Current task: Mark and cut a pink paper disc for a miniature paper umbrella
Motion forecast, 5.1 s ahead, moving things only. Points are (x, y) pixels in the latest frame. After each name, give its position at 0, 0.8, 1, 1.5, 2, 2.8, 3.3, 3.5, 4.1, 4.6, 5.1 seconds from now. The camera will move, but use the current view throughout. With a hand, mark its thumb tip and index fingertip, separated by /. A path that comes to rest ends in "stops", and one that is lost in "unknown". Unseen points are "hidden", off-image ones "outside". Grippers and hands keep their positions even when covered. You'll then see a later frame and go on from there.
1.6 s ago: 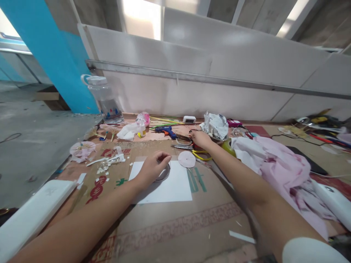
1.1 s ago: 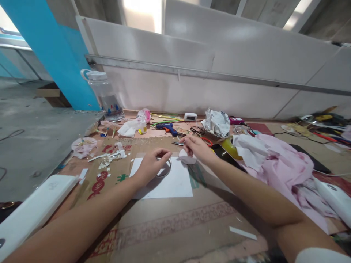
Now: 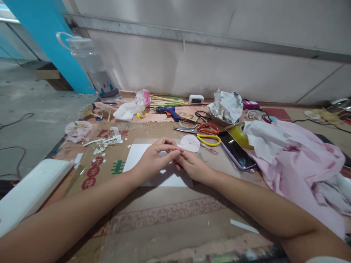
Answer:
left hand: (179, 152)/(183, 152) (179, 152)/(180, 154) (178, 150)/(179, 157) (177, 148)/(175, 158) (177, 148)/(176, 160) (172, 144)/(174, 149) (175, 146)/(175, 150) (172, 142)/(172, 146) (176, 148)/(176, 153) stops
right hand: (173, 152)/(171, 163) (171, 153)/(165, 141) (170, 154)/(163, 141) (173, 152)/(166, 146) (175, 149)/(166, 146) (177, 147)/(174, 150) (174, 151)/(175, 156) (177, 150)/(174, 153) (179, 143)/(179, 146) (176, 147)/(171, 144) (174, 151)/(168, 144)

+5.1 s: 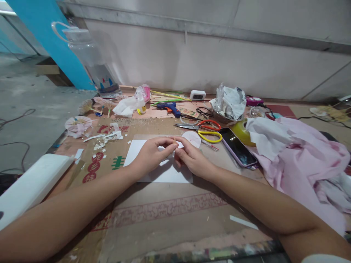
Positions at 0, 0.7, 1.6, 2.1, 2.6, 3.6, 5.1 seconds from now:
bunch of toothpicks: hidden (177, 149) (184, 143) (185, 147) (178, 145) hidden hidden
left hand: (177, 144)/(177, 150) (177, 144)/(177, 152) (186, 164)/(187, 166) (184, 158)/(186, 160) (176, 144)/(179, 148) (181, 154)/(182, 156) (177, 153)/(178, 153)
right hand: (174, 147)/(168, 140) (178, 144)/(174, 142) (187, 134)/(186, 140) (187, 134)/(186, 138) (178, 147)/(174, 136) (174, 158)/(169, 135) (174, 154)/(176, 157)

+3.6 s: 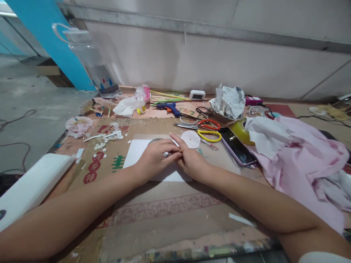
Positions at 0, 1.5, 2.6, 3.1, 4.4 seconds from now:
pink paper disc: (190, 139) (190, 139) (190, 139) (190, 139) (186, 147)
pink and clear pen: (209, 145) (209, 145) hidden hidden (194, 154)
metal ring: (158, 146) hidden (160, 149) (157, 139) (155, 137)
left hand: (180, 153)/(182, 155) (177, 153)/(178, 152) (161, 161)/(161, 152) (159, 147)/(157, 144) (176, 156)/(178, 138)
right hand: (174, 157)/(169, 134) (174, 153)/(176, 156) (190, 149)/(189, 141) (174, 161)/(174, 163) (179, 153)/(182, 148)

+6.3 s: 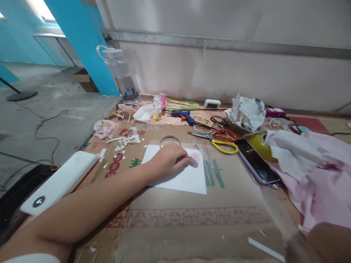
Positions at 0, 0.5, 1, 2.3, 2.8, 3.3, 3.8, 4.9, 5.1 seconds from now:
pink paper disc: (194, 157) (195, 156) (196, 155) (191, 154) (191, 154) (194, 158) (196, 165) (196, 146) (201, 150)
pink and clear pen: hidden hidden hidden (201, 131) (202, 131) (246, 119) (219, 134) (210, 155) (201, 181)
left hand: (192, 160)/(189, 165) (192, 159)/(194, 163) (192, 158)/(193, 162) (185, 144)/(184, 145) (164, 133)/(159, 138) (184, 160)/(185, 153) (190, 151)/(192, 154) (190, 142)/(186, 143) (200, 135)/(198, 137)

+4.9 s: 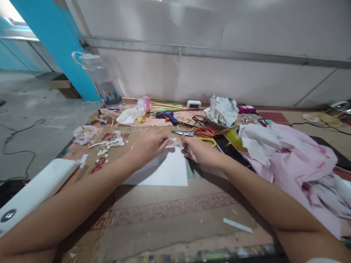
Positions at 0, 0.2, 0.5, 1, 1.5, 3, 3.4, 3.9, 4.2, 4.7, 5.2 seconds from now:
pink paper disc: (173, 142) (178, 145) (182, 148) stops
pink and clear pen: (190, 150) (181, 174) (180, 170) (177, 170) (177, 168) (201, 155) (203, 171) (185, 154) (187, 155) (194, 144) (188, 153)
clear plastic ruler: hidden (164, 169) (165, 164) (160, 168) (160, 168) (174, 171) (174, 169) (174, 170) (172, 172) (175, 164) (176, 162)
left hand: (170, 140)/(167, 142) (180, 133)/(179, 135) (166, 132)/(167, 132) (156, 147)/(155, 150) (154, 145)/(154, 150) (173, 164)/(173, 165) (174, 160)/(174, 162) (176, 158)/(176, 159) (175, 157)/(174, 160) (172, 184)/(180, 171) (174, 179)/(179, 175)
right hand: (187, 154)/(184, 151) (186, 175)/(175, 176) (185, 175)/(175, 174) (172, 175)/(167, 174) (170, 171)/(166, 170) (188, 148)/(189, 150) (191, 175)/(192, 172) (182, 159)/(181, 157) (186, 160)/(182, 159) (191, 150)/(188, 148) (187, 157)/(184, 158)

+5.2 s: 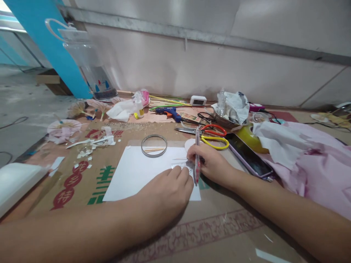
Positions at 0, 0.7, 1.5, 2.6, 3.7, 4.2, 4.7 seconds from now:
pink and clear pen: (197, 156) (201, 151) (216, 138) (198, 148) (202, 159) (201, 158) (199, 160)
clear plastic ruler: (180, 167) (181, 163) (178, 171) (182, 159) stops
left hand: (180, 190)/(186, 184) (178, 183)/(182, 178) (195, 141)/(191, 142) (180, 181)/(188, 170) (174, 180)/(185, 166) stops
right hand: (196, 160)/(192, 162) (197, 157)/(194, 157) (204, 136)/(207, 136) (197, 154)/(192, 154) (192, 160)/(195, 160) (192, 161)/(195, 160) (193, 163)/(193, 163)

